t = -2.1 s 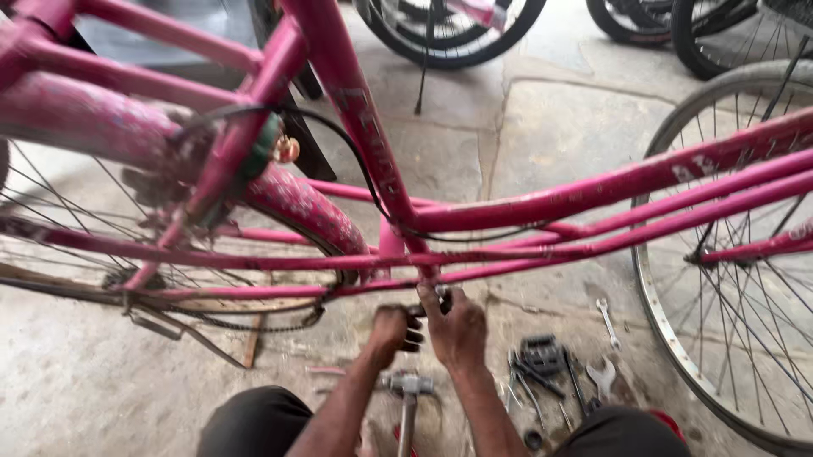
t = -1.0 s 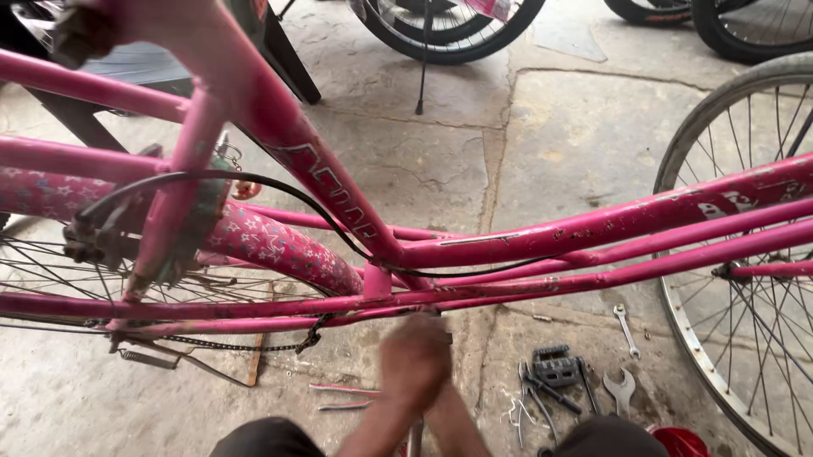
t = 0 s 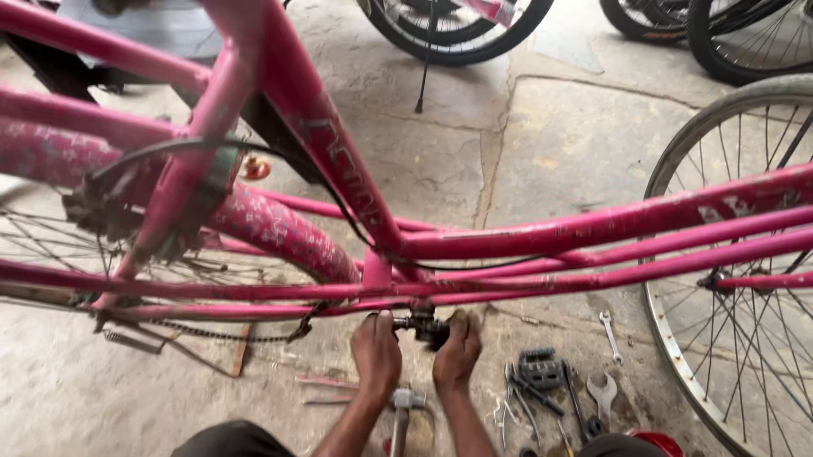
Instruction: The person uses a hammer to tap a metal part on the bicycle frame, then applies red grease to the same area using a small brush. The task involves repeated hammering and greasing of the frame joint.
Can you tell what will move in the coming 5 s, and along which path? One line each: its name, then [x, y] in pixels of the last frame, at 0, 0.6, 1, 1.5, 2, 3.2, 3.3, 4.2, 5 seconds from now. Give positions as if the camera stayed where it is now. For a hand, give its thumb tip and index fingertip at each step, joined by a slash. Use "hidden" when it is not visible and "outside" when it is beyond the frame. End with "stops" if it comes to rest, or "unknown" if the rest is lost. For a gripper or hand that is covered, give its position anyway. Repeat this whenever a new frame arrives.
left hand: [386, 313]/[394, 331] [495, 417]/[487, 413] [390, 338]/[396, 331] [395, 313]/[388, 321] [458, 357]/[458, 347] [426, 346]/[423, 330] [392, 333]/[393, 337] [431, 357]/[426, 352] [426, 351]/[424, 347]
right hand: [466, 312]/[450, 320] [375, 344]/[357, 359] [467, 308]/[453, 312] [459, 316]/[440, 316] [441, 330]/[420, 338] [423, 332]/[407, 343] [483, 322]/[462, 329] [461, 332]/[445, 331] [489, 321]/[468, 328]

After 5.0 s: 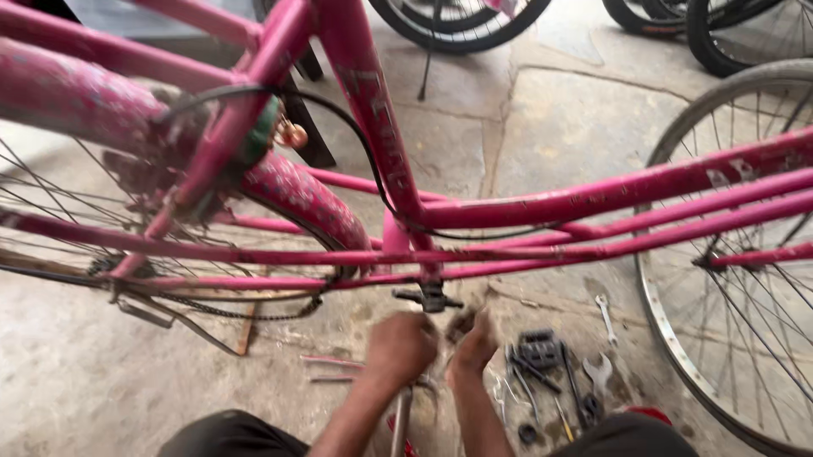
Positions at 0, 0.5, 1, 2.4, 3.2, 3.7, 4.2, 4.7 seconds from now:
T-shaped metal tool: [431, 300] [434, 298] [428, 302] [346, 282] [343, 284] [383, 296] [539, 320] [509, 315]
left hand: [428, 331]/[426, 327] [460, 335]/[471, 305] [382, 262]/[378, 256] [325, 261]/[326, 259] [323, 263]/[325, 262] [369, 272]/[371, 265] [548, 325]/[538, 310] [522, 320]/[512, 306]
right hand: [489, 304]/[468, 310] [445, 309]/[426, 311] [446, 295]/[417, 306] [440, 300]/[440, 293] [440, 290]/[440, 287] [466, 302]/[464, 299] [589, 359]/[586, 352] [524, 415]/[529, 409]

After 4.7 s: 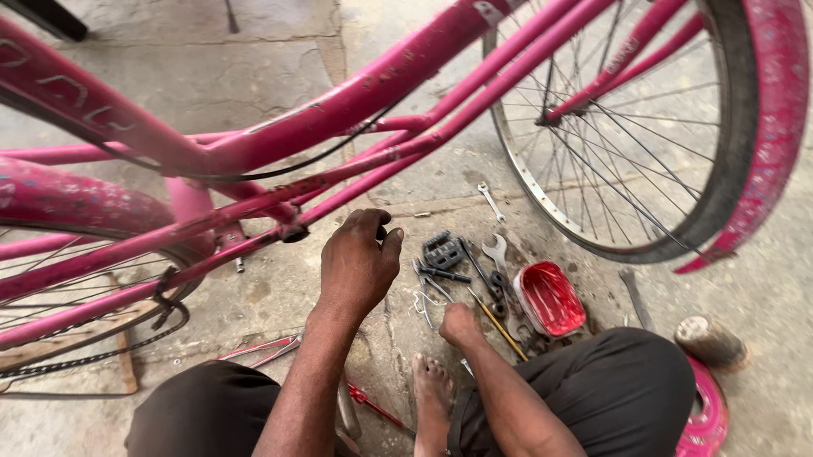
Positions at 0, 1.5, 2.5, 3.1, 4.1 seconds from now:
T-shaped metal tool: [381, 232] [396, 234] [400, 252] hidden hidden
black bearing cup: hidden hidden hidden [393, 265] [378, 245]
left hand: [398, 233]/[386, 223] [401, 237]/[395, 231] [397, 244]/[395, 250] [390, 245]/[404, 254] [374, 229]/[374, 243]
right hand: [444, 313]/[447, 306] [438, 240]/[438, 236] [419, 236]/[406, 240] [416, 249]/[419, 258] [565, 324]/[580, 322]

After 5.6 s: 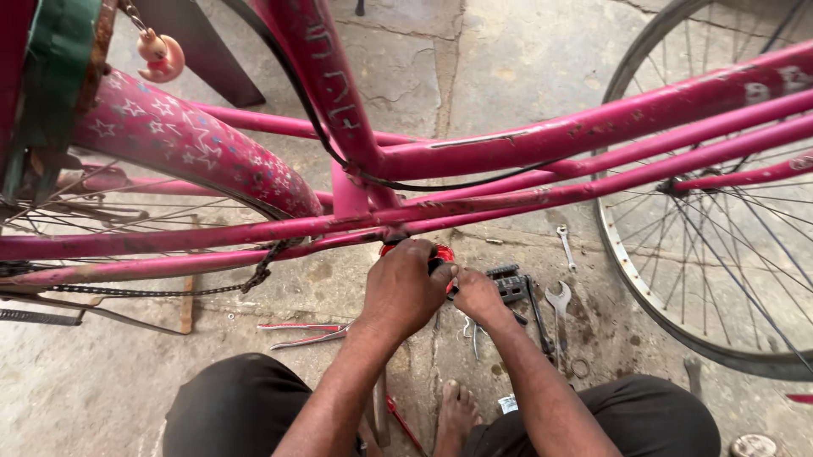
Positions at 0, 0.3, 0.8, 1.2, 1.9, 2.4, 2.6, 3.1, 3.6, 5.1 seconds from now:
red grease tub: [436, 263] [428, 268] [429, 275] [429, 275] [415, 267] [413, 269] [414, 269] [416, 257] stops
left hand: [451, 268]/[431, 262] [432, 274]/[414, 265] [423, 290]/[410, 275] [420, 288]/[406, 279] [372, 289]/[369, 286] [365, 295]/[363, 290] [366, 297]/[364, 298] [385, 286]/[379, 280] [387, 289]/[387, 285] [393, 299]/[390, 294]
right hand: [458, 289]/[453, 273] [448, 284]/[435, 260] [457, 307]/[432, 283] [448, 307]/[428, 293] [424, 294]/[401, 278] [400, 293]/[375, 283] [394, 309]/[391, 291] [426, 295]/[408, 266] [428, 296]/[418, 280] [448, 298]/[434, 290]

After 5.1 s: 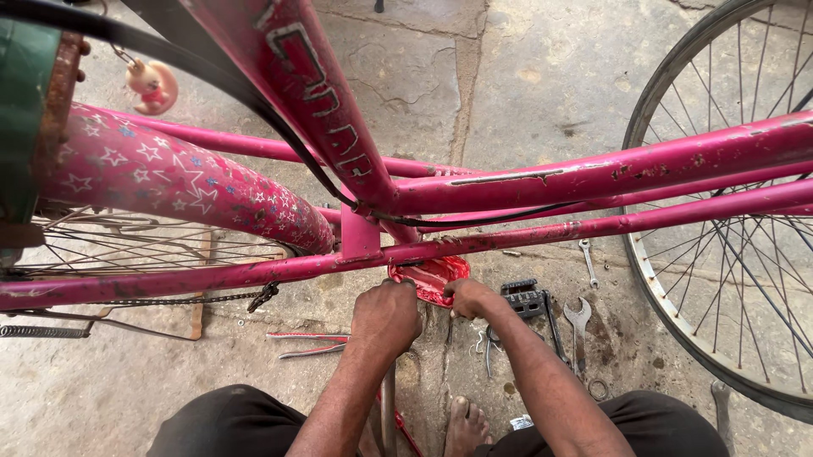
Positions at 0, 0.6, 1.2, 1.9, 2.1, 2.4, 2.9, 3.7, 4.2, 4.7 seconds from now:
red grease tub: [431, 275] [473, 295] stops
black bearing cup: hidden [485, 286] [489, 296] [478, 299] [479, 289] [470, 290] [475, 291] [481, 307] [472, 303] [476, 291]
left hand: [405, 311]/[403, 305] [471, 303]/[474, 263] [474, 299]/[478, 265] [462, 294]/[467, 260] [464, 296]/[467, 258] [461, 294]/[462, 260] [458, 301]/[467, 279] [455, 286]/[475, 278] [453, 297]/[461, 270] [452, 289]/[457, 261]
right hand: [462, 307]/[447, 297] [521, 342]/[508, 317] [492, 338]/[487, 291] [480, 322]/[471, 300] [489, 317]/[489, 282] [479, 311]/[474, 278] [495, 335]/[487, 303] [502, 318]/[491, 302] [468, 330]/[459, 290] [478, 316]/[484, 275]

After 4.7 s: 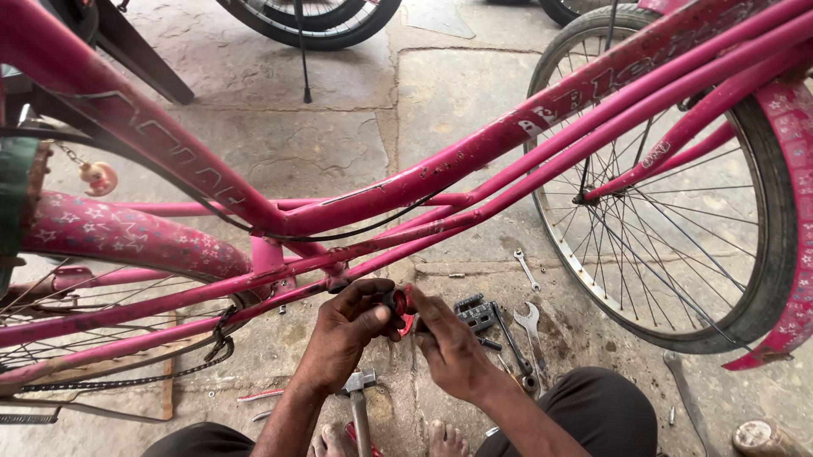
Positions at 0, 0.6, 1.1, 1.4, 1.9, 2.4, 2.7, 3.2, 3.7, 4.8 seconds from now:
red grease tub: [396, 312] [396, 312] [396, 312] [396, 312] [396, 312] [396, 312] [396, 312] [396, 312] [371, 287] [379, 300]
black bearing cup: [398, 303] [400, 315] [378, 300] [392, 304] [398, 320] [388, 311] [423, 334] [429, 368] [432, 391] [432, 391]
left hand: [384, 310]/[389, 288] [389, 316]/[402, 300] [382, 317]/[383, 283] [388, 320]/[385, 286] [386, 321]/[401, 300] [376, 313]/[379, 292] [402, 327]/[396, 291] [329, 323]/[330, 322] [353, 317]/[351, 309] [378, 337]/[370, 331]
right hand: [422, 334]/[410, 293] [430, 327]/[399, 323] [405, 375]/[389, 364] [415, 331]/[417, 288] [428, 332]/[409, 324] [408, 363]/[400, 347] [391, 334]/[422, 278] [421, 363]/[421, 335] [381, 331]/[357, 308] [392, 354]/[398, 319]

